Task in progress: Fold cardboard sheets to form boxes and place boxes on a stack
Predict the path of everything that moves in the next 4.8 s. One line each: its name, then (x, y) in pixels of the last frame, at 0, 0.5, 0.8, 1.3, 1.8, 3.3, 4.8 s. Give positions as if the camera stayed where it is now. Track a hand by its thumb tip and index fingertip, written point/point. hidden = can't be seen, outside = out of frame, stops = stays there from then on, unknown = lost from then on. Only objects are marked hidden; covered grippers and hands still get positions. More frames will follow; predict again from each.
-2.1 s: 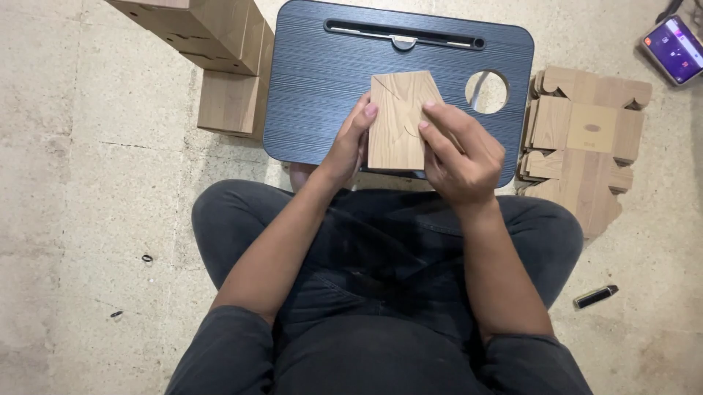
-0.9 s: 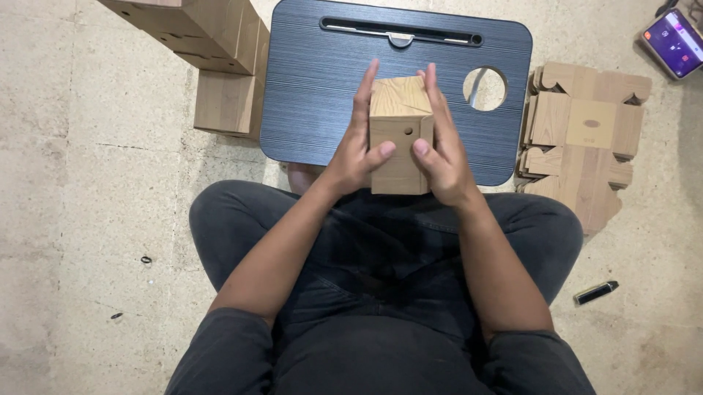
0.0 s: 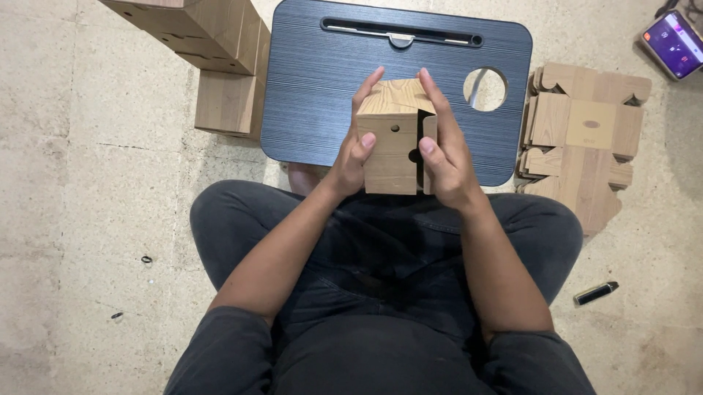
folded wood-grain cardboard box: (394, 136) (393, 137) (396, 138) (391, 135) (360, 127) (185, 102) (235, 70)
left hand: (372, 134)/(379, 74) (377, 137)/(376, 71) (379, 138)/(378, 73) (377, 130)/(376, 70) (362, 131)/(348, 68) (435, 112)/(442, 118) (430, 125)/(430, 116)
right hand: (423, 137)/(425, 75) (439, 150)/(424, 76) (441, 136)/(428, 77) (434, 134)/(430, 72) (400, 149)/(402, 80) (239, 126)/(223, 75) (550, 48)/(576, 16)

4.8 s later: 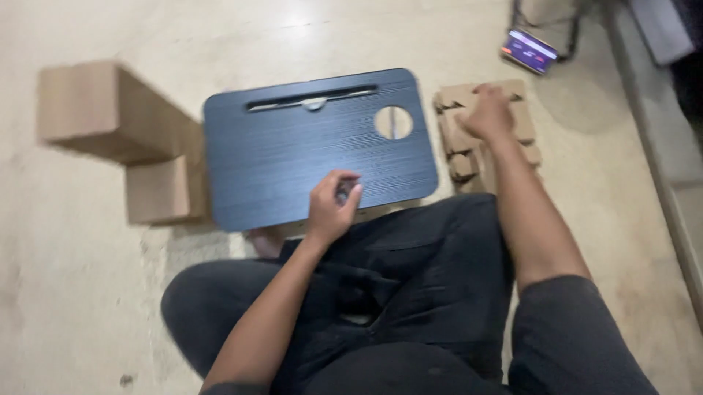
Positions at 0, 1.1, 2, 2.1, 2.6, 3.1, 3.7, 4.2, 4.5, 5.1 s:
die-cut cardboard sheet: (494, 129) (503, 158) (512, 171) (526, 166) (464, 120) (343, 137) (327, 132) (302, 148) stops
left hand: (360, 186)/(359, 178) (360, 189)/(362, 185) (364, 205)/(366, 200) (365, 204)/(367, 200) (297, 149)/(293, 132) (257, 146)/(248, 116) (286, 141)/(288, 124) (331, 186)/(336, 156) (332, 179)/(335, 155) (334, 180)/(335, 150)
right hand: (460, 116)/(477, 92) (484, 138)/(487, 145) (535, 157)/(537, 160) (565, 151)/(563, 155) (497, 157)/(519, 157) (443, 144)/(423, 151) (404, 158)/(404, 152) (342, 187)/(357, 145) (343, 186)/(364, 135) (369, 190)/(367, 140)

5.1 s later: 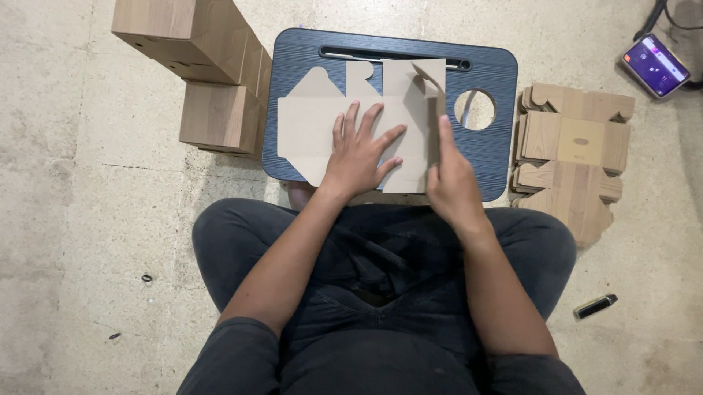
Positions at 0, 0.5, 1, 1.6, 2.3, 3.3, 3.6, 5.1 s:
left hand: (400, 161)/(402, 129) (417, 131)/(417, 99) (413, 137)/(413, 100) (410, 141)/(411, 106) (411, 143)/(413, 105) (412, 143)/(414, 105) (405, 143)/(411, 108) (393, 145)/(387, 108)
right hand: (441, 172)/(443, 117) (430, 185)/(428, 133) (387, 184)/(415, 144) (390, 142)/(419, 108) (404, 140)/(424, 113) (411, 181)/(421, 167) (395, 173)/(433, 121) (377, 192)/(397, 146)

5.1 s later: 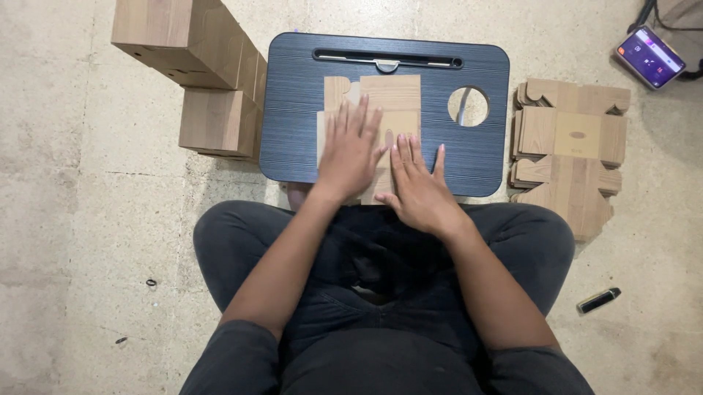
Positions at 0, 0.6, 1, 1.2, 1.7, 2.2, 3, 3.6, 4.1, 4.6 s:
die-cut cardboard sheet: (372, 138) (372, 138) (371, 138) (372, 137) (371, 137) (372, 137) (377, 137) (382, 133) (392, 136) (383, 139)
left hand: (388, 147)/(381, 111) (394, 151)/(382, 115) (392, 149)/(379, 112) (393, 150)/(382, 114) (392, 149)/(380, 112) (389, 149)/(382, 114) (404, 155)/(353, 117) (393, 137)/(344, 101) (435, 193)/(437, 146) (358, 126)/(335, 108)
right hand: (373, 194)/(392, 148) (383, 149)/(402, 118) (388, 179)/(402, 151) (388, 183)/(404, 153) (388, 176)/(403, 145) (378, 144)/(401, 111) (410, 145)/(432, 122) (409, 144)/(434, 117) (449, 132)/(447, 122) (434, 143)/(431, 126)

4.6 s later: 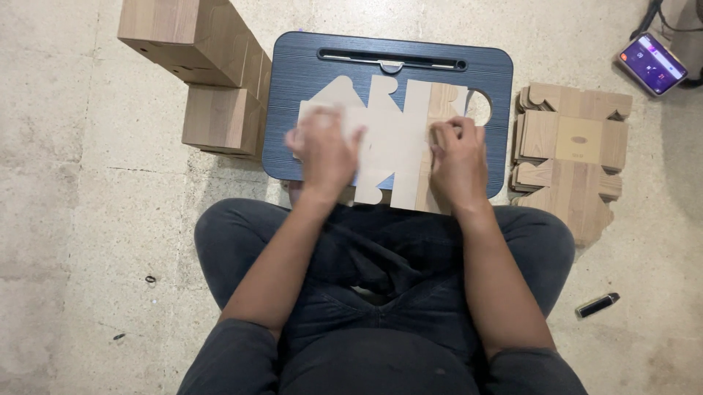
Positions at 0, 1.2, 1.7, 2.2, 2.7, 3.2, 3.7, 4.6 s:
die-cut cardboard sheet: (387, 142) (406, 141) (407, 142) (405, 140) (407, 141) (407, 141) (409, 138) (379, 144)
left hand: (361, 129)/(339, 110) (408, 200)/(379, 157) (414, 163)/(380, 115) (410, 212)/(369, 171) (411, 176)/(382, 131) (412, 178)/(379, 135) (421, 197)/(393, 122) (319, 145)/(293, 95)
right hand: (437, 147)/(435, 130) (395, 174)/(407, 130) (395, 177)/(405, 132) (394, 175)/(405, 130) (399, 174)/(407, 132) (395, 177)/(407, 133) (414, 183)/(434, 118) (460, 154)/(485, 111)

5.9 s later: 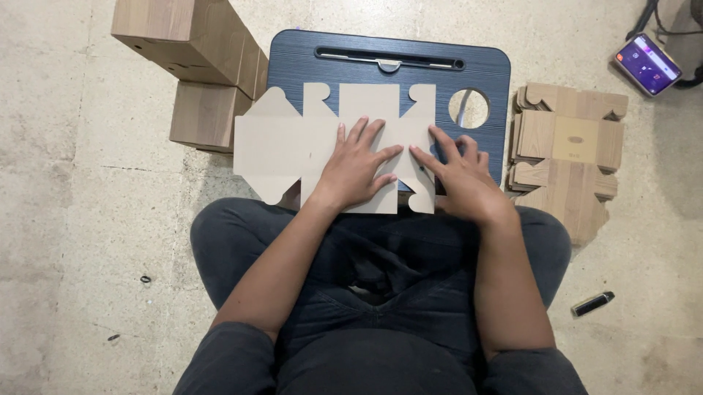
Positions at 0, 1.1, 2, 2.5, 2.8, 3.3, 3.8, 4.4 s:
die-cut cardboard sheet: (341, 146) (341, 145) (341, 143) (340, 145) (360, 146) (370, 138) stops
left hand: (395, 177)/(401, 148) (402, 173)/(398, 150) (405, 175)/(399, 149) (362, 164)/(363, 134) (376, 172)/(383, 138) (384, 137)/(376, 119) (368, 169)/(370, 119) (375, 173)/(370, 119)
right hand: (447, 204)/(412, 151) (429, 181)/(459, 117) (422, 181)/(450, 114) (401, 204)/(399, 183) (412, 232)/(391, 168) (411, 165)/(424, 141) (414, 183)/(425, 128) (406, 180)/(422, 122)

